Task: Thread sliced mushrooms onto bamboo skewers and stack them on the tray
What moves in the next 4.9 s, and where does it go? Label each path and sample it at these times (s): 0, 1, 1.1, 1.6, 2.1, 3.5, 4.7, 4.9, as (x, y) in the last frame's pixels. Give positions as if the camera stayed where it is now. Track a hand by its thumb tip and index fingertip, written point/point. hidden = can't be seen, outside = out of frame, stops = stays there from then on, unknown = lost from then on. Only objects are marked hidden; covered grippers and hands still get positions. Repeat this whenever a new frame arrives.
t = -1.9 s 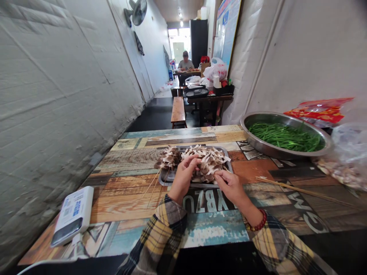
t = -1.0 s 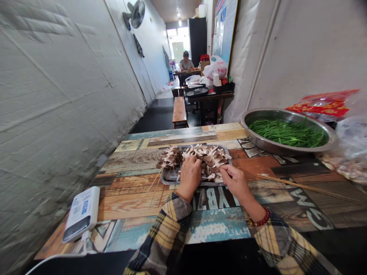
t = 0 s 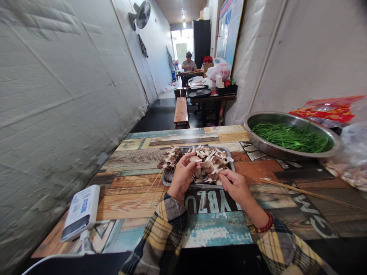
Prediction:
bamboo skewer with mushroom slices: (214, 167) (210, 171) (210, 171) (209, 172) (209, 172) (209, 171) (222, 160) (220, 163)
left hand: (199, 161)/(195, 154) (193, 158)/(192, 158) (193, 158)/(192, 158) (196, 159)/(196, 159) (198, 160)/(198, 161) (199, 161)/(201, 160) (200, 163)/(201, 164) (207, 172)/(207, 173)
right hand: (219, 176)/(218, 181) (217, 179)/(216, 185) (216, 180)/(214, 185) (216, 180)/(215, 185) (215, 180)/(213, 185) (216, 179)/(215, 185) (227, 170)/(225, 174) (224, 171)/(222, 176)

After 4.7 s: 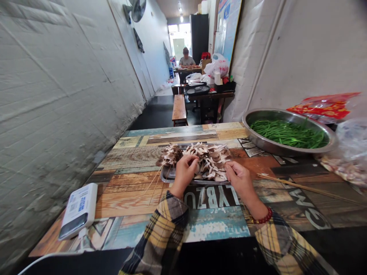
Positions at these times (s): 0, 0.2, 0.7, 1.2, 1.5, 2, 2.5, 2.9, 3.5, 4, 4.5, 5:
bamboo skewer with mushroom slices: (221, 157) (219, 160) (217, 162) (209, 169) (209, 169) (209, 169) (209, 168) (210, 168) (207, 171) (208, 168) stops
left hand: (199, 160)/(200, 160) (206, 169)/(206, 169) (200, 160)/(198, 160) (195, 155)/(195, 155) (195, 157)/(196, 156) (198, 159)/(198, 153) (193, 155)/(192, 149) (192, 155)/(191, 153) (195, 155)/(191, 155) (197, 157)/(194, 157) (199, 159)/(197, 159) (201, 160)/(199, 160)
right hand: (226, 166)/(223, 170) (223, 167)/(221, 172) (221, 170)/(219, 175) (215, 176)/(213, 182) stops

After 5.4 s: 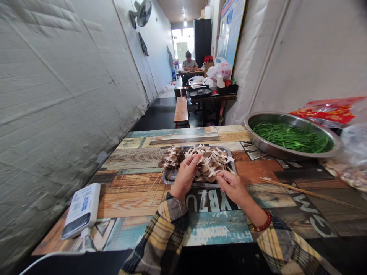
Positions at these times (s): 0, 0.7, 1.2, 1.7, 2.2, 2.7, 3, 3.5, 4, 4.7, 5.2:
bamboo skewer with mushroom slices: (212, 169) (213, 170) (214, 170) (221, 162) (219, 162) (218, 165) (214, 167) (209, 173) stops
mushroom slice: hidden hidden hidden hidden hidden (196, 158) (195, 158) (195, 161) (197, 161) (202, 163) (201, 163)
left hand: (201, 159)/(203, 158) (206, 162)/(207, 169) (206, 162)/(207, 167) (195, 160)/(197, 160) (206, 172)/(205, 174) (198, 164)/(199, 160) (197, 160)/(193, 153) (195, 158)/(190, 158) (198, 159)/(193, 160) (201, 165)/(201, 165) (201, 160)/(202, 162)
right hand: (217, 177)/(217, 183) (217, 177)/(217, 185) (217, 177)/(218, 185) (226, 169)/(225, 176) (223, 170)/(222, 177) (222, 172)/(221, 180) (219, 176)/(219, 184) (215, 179)/(215, 187) stops

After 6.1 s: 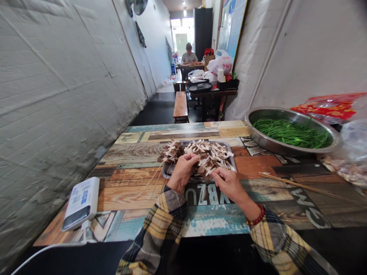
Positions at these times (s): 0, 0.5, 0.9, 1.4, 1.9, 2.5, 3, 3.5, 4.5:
bamboo skewer with mushroom slices: (208, 167) (203, 165) (208, 158) (206, 155) (227, 146) (224, 147) (213, 155) (205, 165) (205, 165)
mushroom slice: (201, 160) (194, 156) (196, 149) (194, 147) hidden hidden hidden hidden hidden
mushroom slice: hidden hidden hidden hidden hidden hidden (195, 152) (182, 152) (192, 151)
left hand: (202, 157)/(198, 160) (196, 154)/(194, 158) (188, 148)/(191, 148) (194, 151)/(198, 151) (199, 155)/(201, 155) (213, 166)/(212, 168) (197, 150)/(194, 151) (186, 148)/(184, 149) (192, 152)/(191, 152)
right hand: (212, 173)/(212, 180) (211, 174)/(209, 180) (216, 168)/(214, 171) (214, 167)/(211, 169) (232, 159)/(229, 160) (229, 160)/(225, 162) (222, 167)/(218, 170) (215, 174)/(212, 179) (212, 174)/(210, 178)

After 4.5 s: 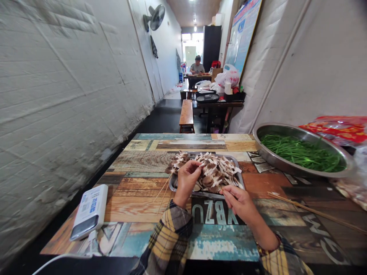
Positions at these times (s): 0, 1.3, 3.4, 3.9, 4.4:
bamboo skewer with mushroom slices: (214, 180) (212, 181) (174, 168) (174, 168) (175, 171)
left hand: (203, 167)/(202, 166) (206, 171)/(203, 174) unknown
right hand: (222, 191)/(219, 195) (219, 190)/(216, 195) (174, 174)/(177, 178) (176, 175)/(177, 184) (181, 186)/(182, 196)

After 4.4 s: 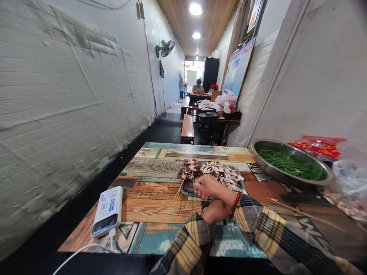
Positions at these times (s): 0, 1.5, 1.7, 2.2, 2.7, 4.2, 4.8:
bunch of bare bamboo skewers: (305, 215) (305, 215) (305, 215) (305, 215) (305, 215) (322, 217) (311, 216)
bunch of mushroom skewers: (188, 171) (189, 170) (189, 171) (193, 170) (196, 169) stops
pile of sliced mushrooms: (221, 175) (222, 178) (224, 178) (229, 177) stops
left hand: (240, 208)/(239, 205) (184, 192)/(186, 185) (183, 191)/(186, 186) (189, 190)/(192, 184) (191, 191)/(187, 182) (245, 216)/(243, 213) (241, 202)/(238, 200)
right hand: (195, 187)/(198, 194) (197, 179)/(200, 172) (205, 181)/(204, 175) (210, 184)/(208, 177) (246, 167)/(241, 162) (288, 199)/(281, 190) (281, 203)/(274, 201)

